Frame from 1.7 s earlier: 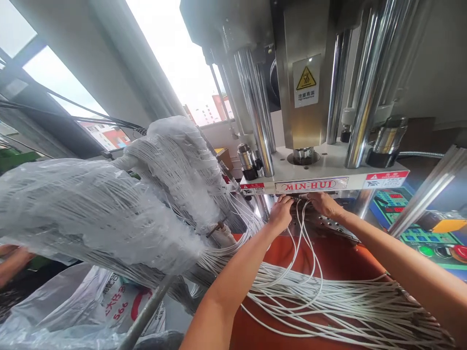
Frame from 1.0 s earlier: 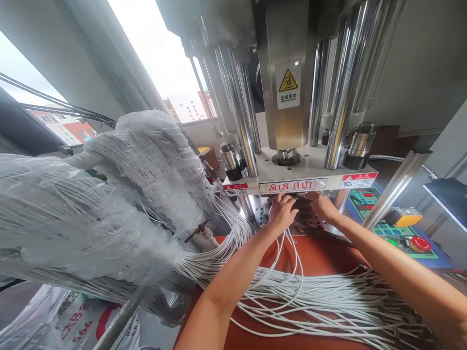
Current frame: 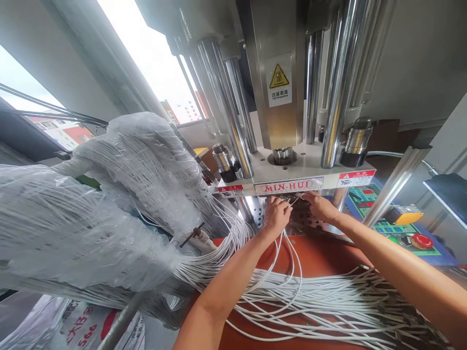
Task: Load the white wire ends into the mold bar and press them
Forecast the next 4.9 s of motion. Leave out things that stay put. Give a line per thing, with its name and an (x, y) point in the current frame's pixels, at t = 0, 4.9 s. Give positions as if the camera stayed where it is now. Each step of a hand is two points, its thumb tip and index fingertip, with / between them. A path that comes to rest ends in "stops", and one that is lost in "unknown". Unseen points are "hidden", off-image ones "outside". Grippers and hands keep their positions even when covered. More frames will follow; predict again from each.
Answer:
right hand: (313, 205)/(296, 196) outside

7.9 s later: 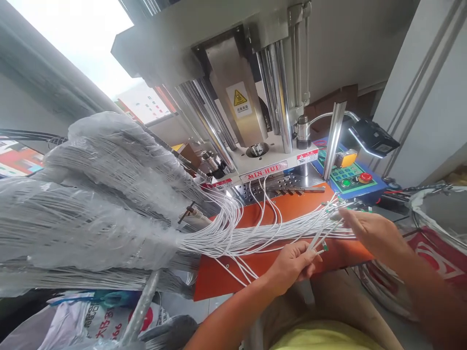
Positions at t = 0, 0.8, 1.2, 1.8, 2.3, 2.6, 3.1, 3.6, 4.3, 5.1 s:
long metal mold bar: (298, 191) (298, 191) (298, 191) (298, 194) (305, 207) stops
small bunch of white wires with green tips: (312, 248) (308, 239) (287, 233) (281, 223) (296, 227) (297, 227) (297, 227) (297, 228) (294, 224) (285, 218)
left hand: (317, 251)/(321, 263) (328, 238)/(324, 241) (306, 230)/(302, 232) (288, 218)/(291, 222) (306, 222)/(306, 226) (306, 222)/(306, 225) (305, 222)/(306, 225) (305, 222)/(305, 224) (305, 220)/(305, 223) (293, 206)/(293, 203)
right hand: (346, 209)/(336, 207) (330, 216)/(318, 198) (324, 223)/(317, 217) (310, 197)/(305, 197) (316, 218)/(309, 217) (316, 218)/(309, 216) (315, 217)/(308, 214) (312, 220)/(310, 217) (308, 220)/(305, 214) (307, 220)/(306, 213)

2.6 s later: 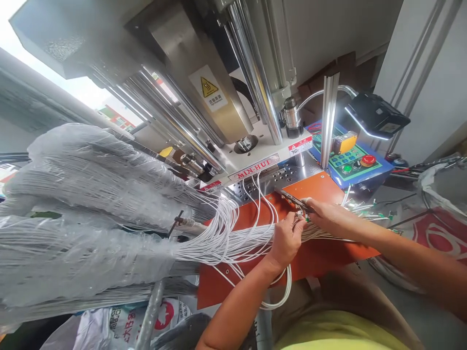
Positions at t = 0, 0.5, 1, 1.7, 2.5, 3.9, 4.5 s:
small bunch of white wires with green tips: (294, 227) (294, 227) (294, 227) (291, 224) (281, 218) (276, 222) (272, 226)
left hand: (303, 221)/(304, 224) (302, 221)/(304, 223) (302, 220)/(302, 222) (302, 218)/(302, 222) (288, 205)/(288, 200) (286, 215)/(287, 208) (272, 213)/(271, 213)
right hand: (314, 215)/(306, 212) (313, 214)/(305, 211) (310, 218)/(307, 214) (305, 218)/(302, 210) stops

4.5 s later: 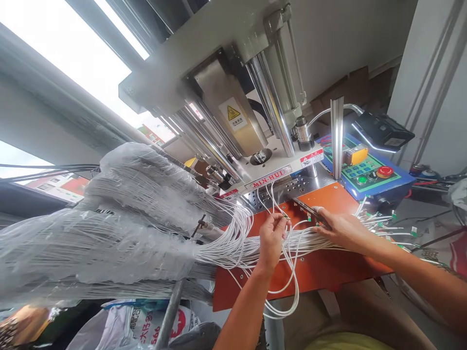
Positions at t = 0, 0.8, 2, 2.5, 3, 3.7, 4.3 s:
small bunch of white wires with green tips: (285, 231) (291, 226) stops
left hand: (285, 218)/(284, 219) (292, 215)/(289, 210) (302, 216)/(304, 214) (303, 214)/(303, 212) (289, 213)/(293, 205) (296, 211)/(298, 210) (295, 212)/(296, 211)

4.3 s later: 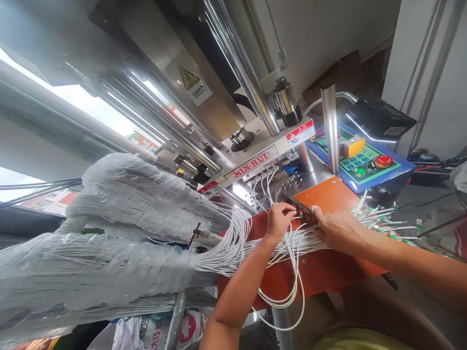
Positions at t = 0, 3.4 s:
long metal mold bar: (309, 213) (312, 227)
small bunch of white wires: (265, 189) (247, 201)
small bunch of white wires with green tips: (291, 227) (286, 236)
left hand: (294, 212)/(295, 210) (267, 191)/(271, 195)
right hand: (319, 225)/(317, 217) (271, 169)/(275, 166)

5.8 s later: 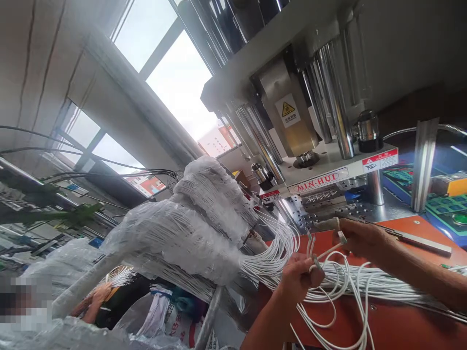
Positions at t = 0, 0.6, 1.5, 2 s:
small bunch of white wires: (306, 264) (325, 278) stops
left hand: (312, 261)/(312, 283) (336, 275)/(332, 297) (335, 271)/(330, 294) (335, 264)/(334, 287)
right hand: (340, 243)/(338, 243) (347, 256)/(335, 254) (361, 234)/(347, 233) (398, 236)/(374, 237)

